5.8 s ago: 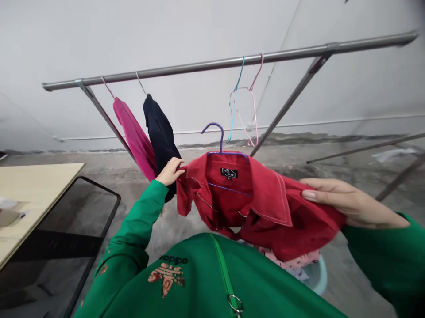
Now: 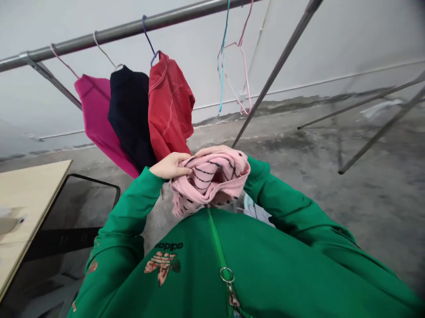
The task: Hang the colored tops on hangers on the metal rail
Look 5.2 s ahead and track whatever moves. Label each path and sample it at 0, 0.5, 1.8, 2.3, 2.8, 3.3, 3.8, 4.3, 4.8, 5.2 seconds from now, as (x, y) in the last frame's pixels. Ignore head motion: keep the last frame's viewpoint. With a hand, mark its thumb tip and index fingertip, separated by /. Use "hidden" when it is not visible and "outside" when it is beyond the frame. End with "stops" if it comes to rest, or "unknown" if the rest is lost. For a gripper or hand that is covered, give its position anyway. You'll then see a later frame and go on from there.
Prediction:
pink top with black dashes: (209, 178) (194, 176) (190, 197) (204, 190) (218, 181) (222, 182) (218, 179) (214, 173) (203, 175) (209, 179)
light blue hanger: (222, 62) (222, 62) (226, 58) (212, 162) (223, 151) (229, 145) (234, 146) (245, 143) (241, 168) (231, 163)
left hand: (193, 170)/(194, 164) (185, 161)/(185, 158) (178, 185)/(185, 180) (197, 176)/(206, 173) (199, 176)/(202, 176) (215, 175)/(213, 168) (204, 157)/(204, 163) (205, 145)/(201, 158) (206, 154)/(205, 162) (216, 166)/(215, 170)
right hand: (213, 161)/(207, 154) (202, 167)/(198, 160) (216, 74)/(213, 74) (208, 185)/(211, 160) (225, 161)/(219, 158) (226, 156)/(222, 158) (234, 157)/(232, 155) (245, 152)/(242, 153) (239, 173)/(235, 177) (217, 168)/(217, 174)

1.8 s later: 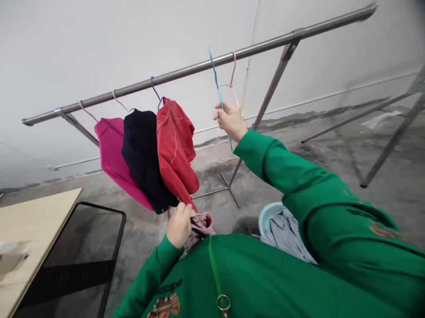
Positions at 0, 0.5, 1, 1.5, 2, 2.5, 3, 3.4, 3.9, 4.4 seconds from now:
pink top with black dashes: (199, 228) (214, 219) (228, 209) (232, 209) (227, 206) (223, 200) (211, 202) (218, 206) (212, 200) (205, 204)
light blue hanger: (221, 102) (219, 190) (229, 180) (234, 175) (240, 172) (250, 171) (249, 196) (239, 190) (233, 175) (205, 176)
left hand: (186, 214)/(193, 208) (205, 204)/(214, 200) (207, 202)/(210, 203) (224, 201)/(221, 194) (210, 183)/(211, 189) (210, 172)/(208, 185) (212, 179)/(212, 188) (223, 192)/(223, 196) (209, 178)/(209, 179) (194, 179)/(187, 181)
right hand: (214, 110)/(212, 110) (217, 214)/(218, 186) (232, 188)/(226, 184) (232, 183)/(229, 185) (241, 183)/(239, 180) (251, 178)/(248, 179) (249, 201)/(245, 204) (225, 194)/(225, 200) (233, 204)/(226, 199) (242, 202)/(239, 204)

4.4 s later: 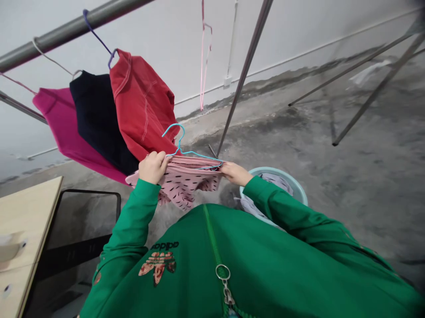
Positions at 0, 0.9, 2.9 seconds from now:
pink top with black dashes: (185, 179) (188, 168) hidden
left hand: (170, 156)/(164, 159) (169, 153)/(167, 153) (181, 183)/(184, 179)
right hand: (221, 173)/(219, 175) (220, 151)/(216, 150) unknown

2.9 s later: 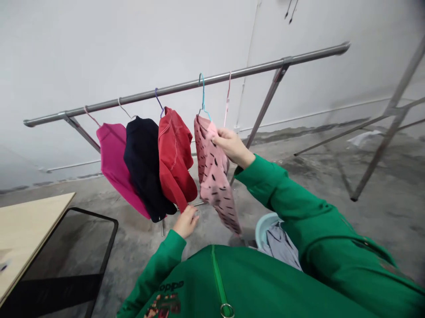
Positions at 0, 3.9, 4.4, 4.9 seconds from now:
light grey garment: (282, 246) (188, 216) (247, 185) (234, 177)

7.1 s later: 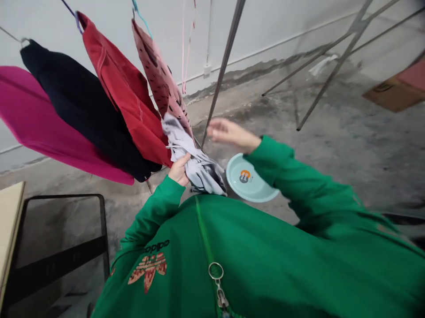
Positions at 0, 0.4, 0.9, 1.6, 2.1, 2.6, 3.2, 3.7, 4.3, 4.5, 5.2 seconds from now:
light grey garment: hidden (197, 167) (194, 169) (178, 187) (169, 187) (161, 169) (165, 147) (182, 150) (200, 143) (201, 145) (180, 153)
pink plastic hanger: (188, 49) (188, 49) (188, 49) (188, 49) outside (255, 99) (188, 165) (219, 128) (232, 119) (226, 124) (234, 106)
right hand: (207, 134)/(207, 127) (215, 156)/(219, 158) (242, 153)/(235, 134) (212, 125)/(211, 126) outside (259, 93)/(257, 94) (195, 158)/(191, 163) (216, 121)/(215, 125) (221, 109)/(225, 116) (219, 116)/(224, 121) (233, 142)/(234, 144)

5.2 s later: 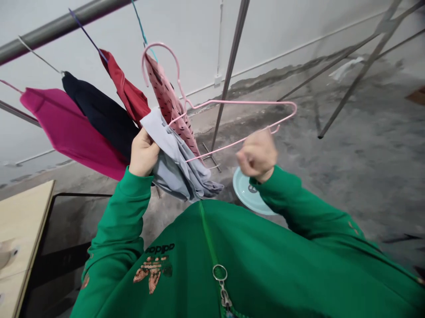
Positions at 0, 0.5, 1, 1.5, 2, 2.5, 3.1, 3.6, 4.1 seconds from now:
light grey garment: (176, 161) (160, 155) (157, 166) (184, 160) (183, 158) (178, 156) (184, 151) (194, 159) (209, 154)
pink plastic hanger: (216, 122) (212, 121) (176, 130) (176, 144) (179, 144) (166, 138) (167, 135) (199, 139) (209, 126)
left hand: (167, 135)/(164, 122) (158, 141)/(144, 125) (134, 146)/(119, 128) (135, 154)/(131, 140) (136, 155)/(138, 141) (131, 154)/(133, 142) (139, 157)/(141, 148) (156, 159)/(148, 141) (194, 192)/(194, 158)
right hand: (227, 152)/(230, 153) (194, 166)/(196, 167) (220, 179)/(217, 176) (238, 129)/(236, 128) (238, 116)/(239, 117) (234, 170)/(228, 168) (233, 141)/(231, 134) (228, 129)/(220, 107) (239, 120)/(231, 113)

